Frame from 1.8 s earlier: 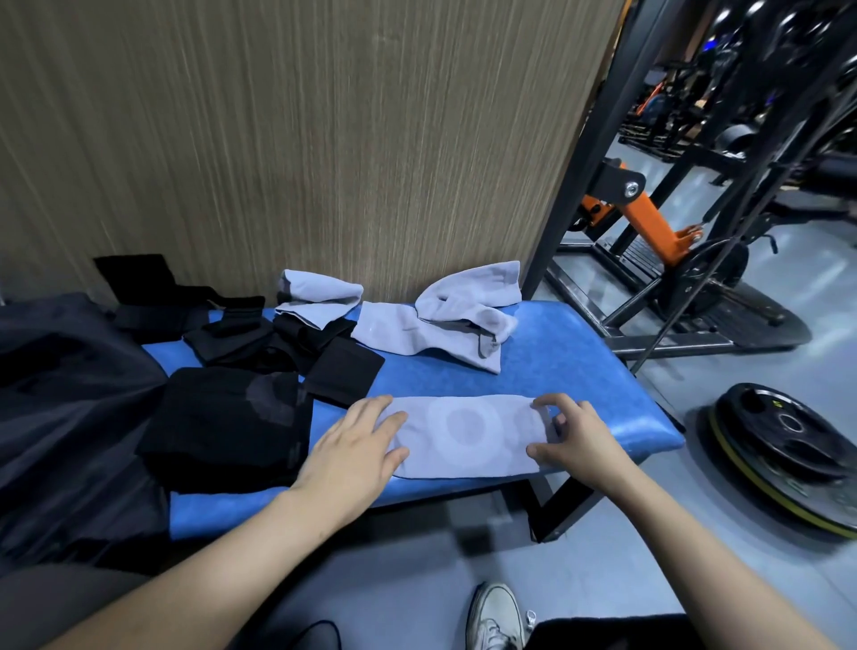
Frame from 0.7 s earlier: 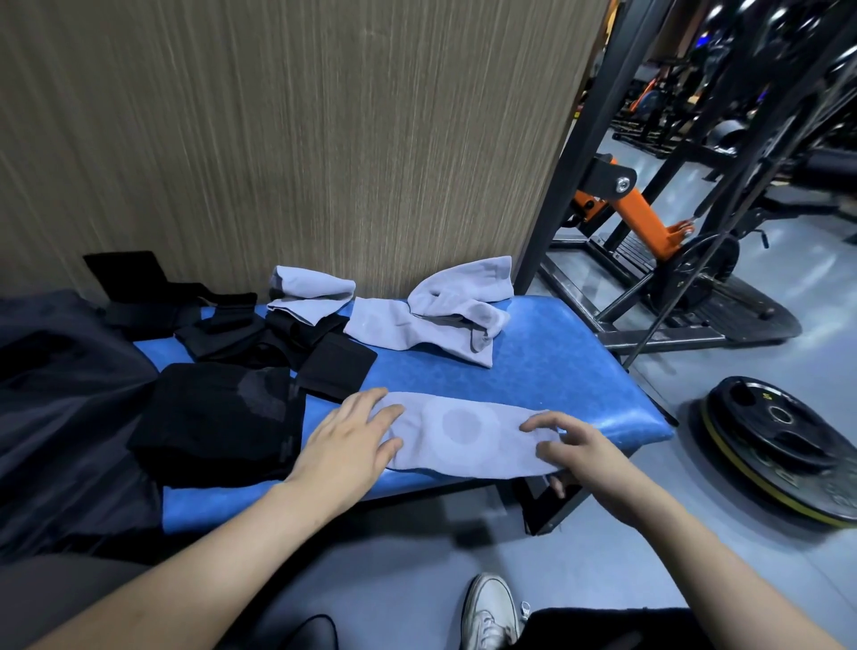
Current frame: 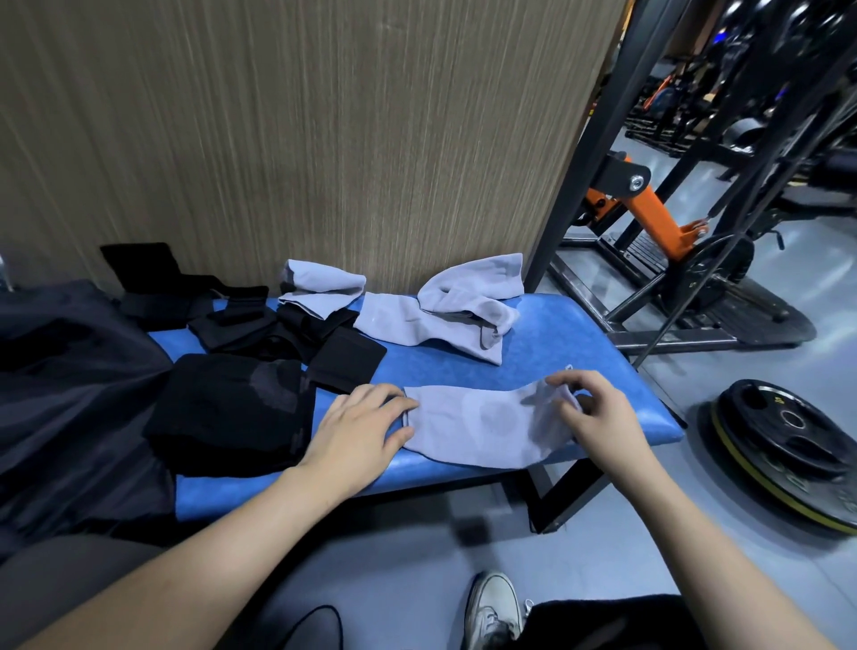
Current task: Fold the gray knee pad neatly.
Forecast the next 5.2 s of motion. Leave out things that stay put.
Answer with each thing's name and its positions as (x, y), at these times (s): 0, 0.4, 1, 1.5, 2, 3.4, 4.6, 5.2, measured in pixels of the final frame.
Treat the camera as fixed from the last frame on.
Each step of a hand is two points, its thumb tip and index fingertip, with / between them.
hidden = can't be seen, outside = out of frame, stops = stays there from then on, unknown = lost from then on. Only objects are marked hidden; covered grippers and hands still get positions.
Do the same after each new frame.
gray knee pad: (487, 426) (431, 433) (439, 421) (451, 423) (460, 444) stops
gray knee pad: (420, 324) (420, 324) (420, 324) (420, 324) (420, 324) (451, 334) (483, 412) (422, 420)
left hand: (413, 424)/(414, 399) (413, 426)/(413, 400) (411, 405)/(421, 379) (424, 418)/(432, 382) (412, 363)/(414, 355) (402, 311)/(406, 284) (396, 401)/(412, 394) (388, 398)/(406, 391)
right hand: (560, 404)/(543, 386) (439, 408)/(423, 393) (477, 410)/(468, 392) (482, 430)/(477, 404) (498, 379)/(499, 364) (536, 368)/(534, 372) (573, 405)/(561, 386) (415, 398)/(410, 376)

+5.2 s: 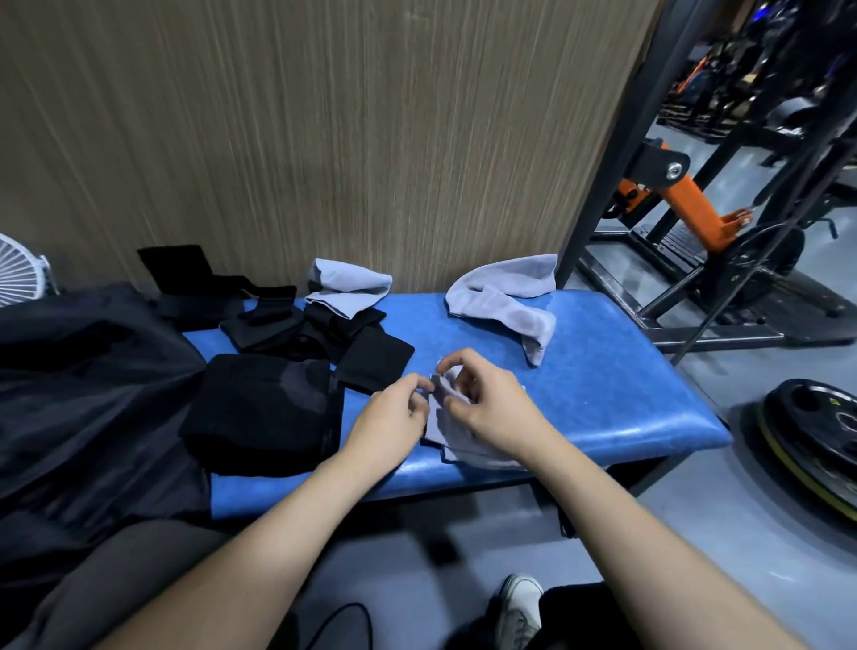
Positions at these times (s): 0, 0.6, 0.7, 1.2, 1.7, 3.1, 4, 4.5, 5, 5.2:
gray knee pad: (453, 421) (477, 412) (475, 413) (476, 407) (496, 417) (454, 428) stops
gray knee pad: (509, 311) (509, 311) (509, 311) (509, 311) (509, 311) (513, 314) (563, 334) (588, 386) (575, 386) (575, 386)
left hand: (418, 398)/(436, 391) (432, 403)/(440, 375) (431, 402)/(442, 385) (437, 396)/(447, 379) (457, 408)/(466, 391) (477, 324)/(477, 299) (495, 330)/(503, 329) (542, 373)/(528, 377) (525, 388)/(527, 364) (526, 390)/(527, 366)
right hand: (445, 399)/(440, 376) (516, 406)/(512, 392) (516, 421)/(511, 400) (520, 415)/(515, 391) (540, 422)/(533, 406) (522, 354)/(555, 355) (633, 371)/(643, 365) (682, 418)/(664, 405) (637, 405)/(635, 382) (638, 412)/(632, 382)

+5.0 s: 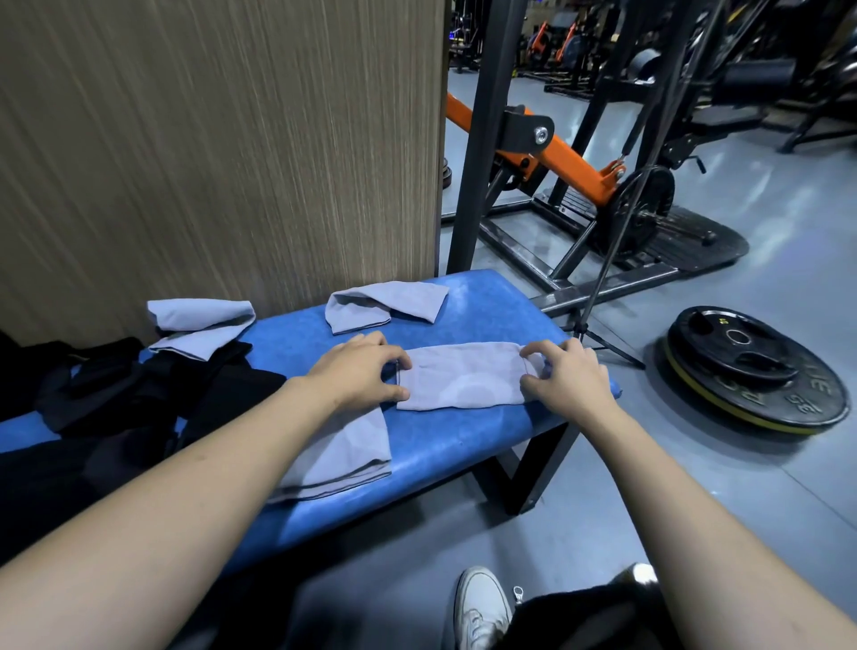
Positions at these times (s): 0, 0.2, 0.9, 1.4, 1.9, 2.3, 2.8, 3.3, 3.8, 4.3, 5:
gray knee pad: (463, 375) (463, 376) (459, 379) (429, 370) (455, 377) (452, 371) (393, 369) (331, 427) (328, 436) stops
left hand: (409, 392)/(410, 365) (410, 394)/(411, 366) (433, 394)/(429, 367) (407, 361)/(419, 353) (428, 352)/(433, 332) (442, 362)/(437, 335) (366, 346)/(340, 331) (303, 446)/(299, 403) (280, 432)/(290, 400) (301, 457)/(299, 391) (324, 311)/(300, 297)
right hand: (527, 380)/(523, 356) (528, 387)/(520, 357) (492, 364)/(473, 337) (420, 393)/(425, 360) (478, 382)/(478, 361) (488, 383)/(469, 354) (415, 379)/(409, 356) (355, 426)/(348, 402) (350, 444)/(340, 414) (337, 458)/(337, 395) (410, 339)/(418, 312)

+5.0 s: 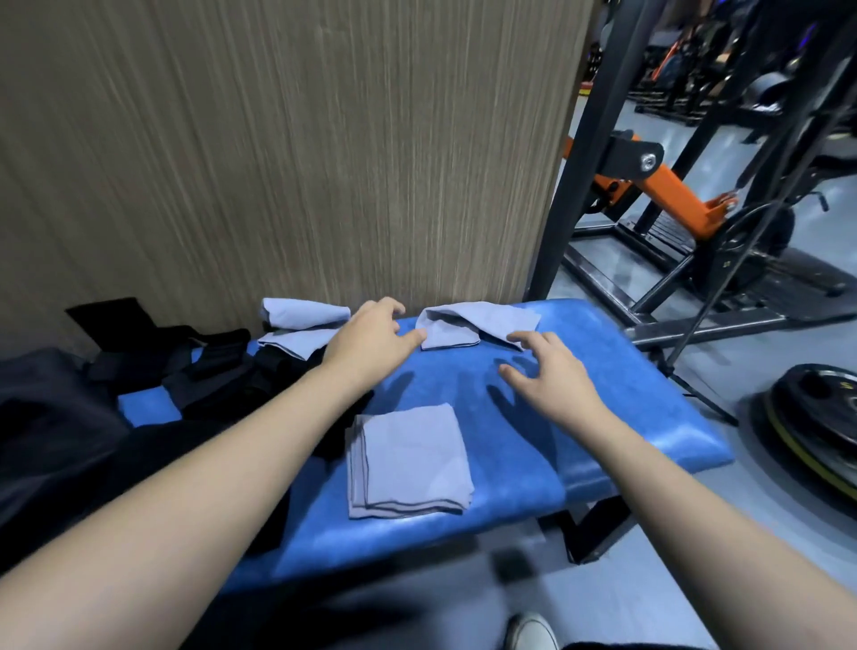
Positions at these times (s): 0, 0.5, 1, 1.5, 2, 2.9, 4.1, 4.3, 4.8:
gray knee pad: (477, 320) (476, 316) (536, 351) (554, 388) (553, 394) (528, 398) (550, 381) (554, 359) (419, 435)
left hand: (424, 329)/(400, 312) (445, 339)/(422, 331) (455, 350)/(476, 351) (482, 386)/(485, 362) (480, 395)/(490, 366) (480, 385)/(490, 368) (522, 362)/(557, 352) (516, 342)/(548, 327) (385, 444)/(398, 413)
right hand: (503, 367)/(512, 339) (528, 331)/(525, 322) (625, 369)/(599, 357) (632, 406)/(624, 380) (644, 423)/(630, 396) (538, 363)/(523, 354) (563, 401)/(580, 365) (574, 386)/(584, 345) (455, 441)/(446, 415)

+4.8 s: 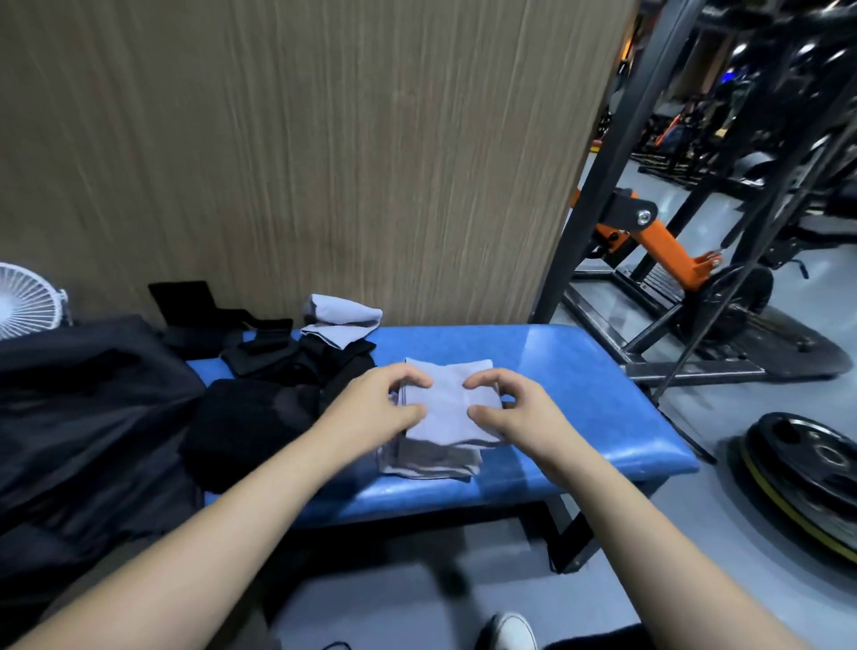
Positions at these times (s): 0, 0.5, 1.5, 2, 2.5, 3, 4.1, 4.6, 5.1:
gray knee pad: (449, 402) (430, 428) (399, 452) stops
gray knee pad: (340, 319) (340, 319) (340, 319) (340, 319) (340, 319) (353, 319) (565, 341) (570, 354) (554, 398)
black wrist wrap: (348, 375) (348, 375) (348, 375) (375, 383) (406, 370) (431, 354) stops
left hand: (420, 409)/(432, 386) (408, 421)/(412, 385) (354, 373)/(368, 362) (359, 408)/(373, 369) (403, 355)/(398, 337) (336, 307)/(339, 301) (578, 341)/(560, 353) (553, 366)/(556, 356) (497, 385)/(510, 376)
right hand: (474, 414)/(468, 392) (459, 425)/(455, 397) (427, 429)/(423, 404) (425, 443)/(417, 409) (423, 442)/(412, 407) (450, 407)/(441, 397) (563, 368)/(580, 350) (578, 380)/(598, 343) (610, 411)/(630, 379)

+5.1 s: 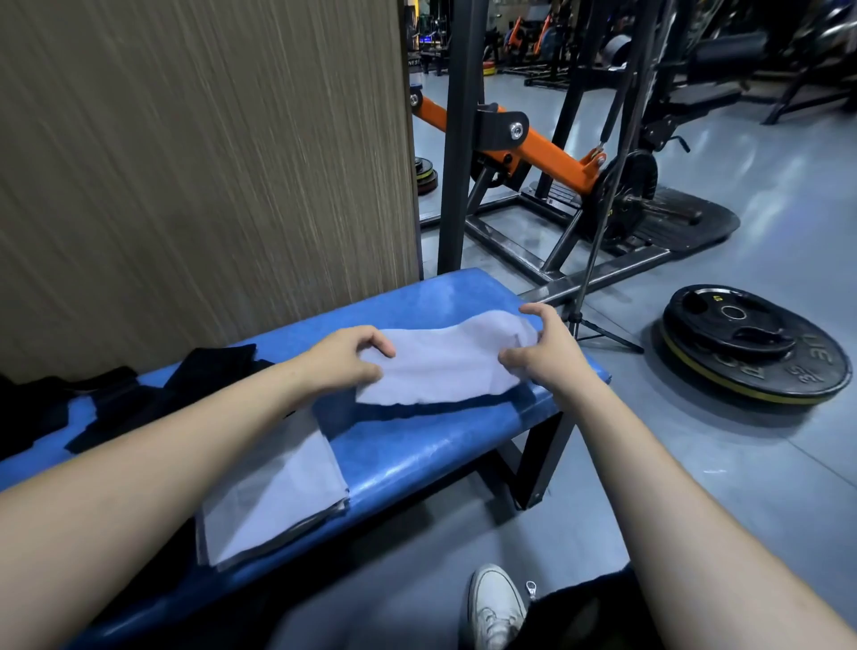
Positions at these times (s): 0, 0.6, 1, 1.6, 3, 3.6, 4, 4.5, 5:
gray knee pad: (446, 360) (440, 382) (441, 384) (448, 389) (407, 390) (398, 361) (300, 402) (254, 484) (278, 478)
left hand: (376, 369)/(389, 355) (378, 411)/(381, 368) (378, 411)/(382, 367) (375, 412)/(383, 372) (379, 380)/(358, 350) (377, 362)/(373, 319) (269, 398)/(259, 369) (207, 482)/(204, 451) (261, 516)/(263, 478)
right hand: (506, 356)/(518, 314) (513, 375)/(508, 354) (517, 379)/(519, 344) (537, 372)/(526, 365) (452, 381)/(444, 363) (445, 365)/(431, 334) (354, 389)/(328, 371) (299, 459)/(276, 442) (291, 488)/(272, 449)

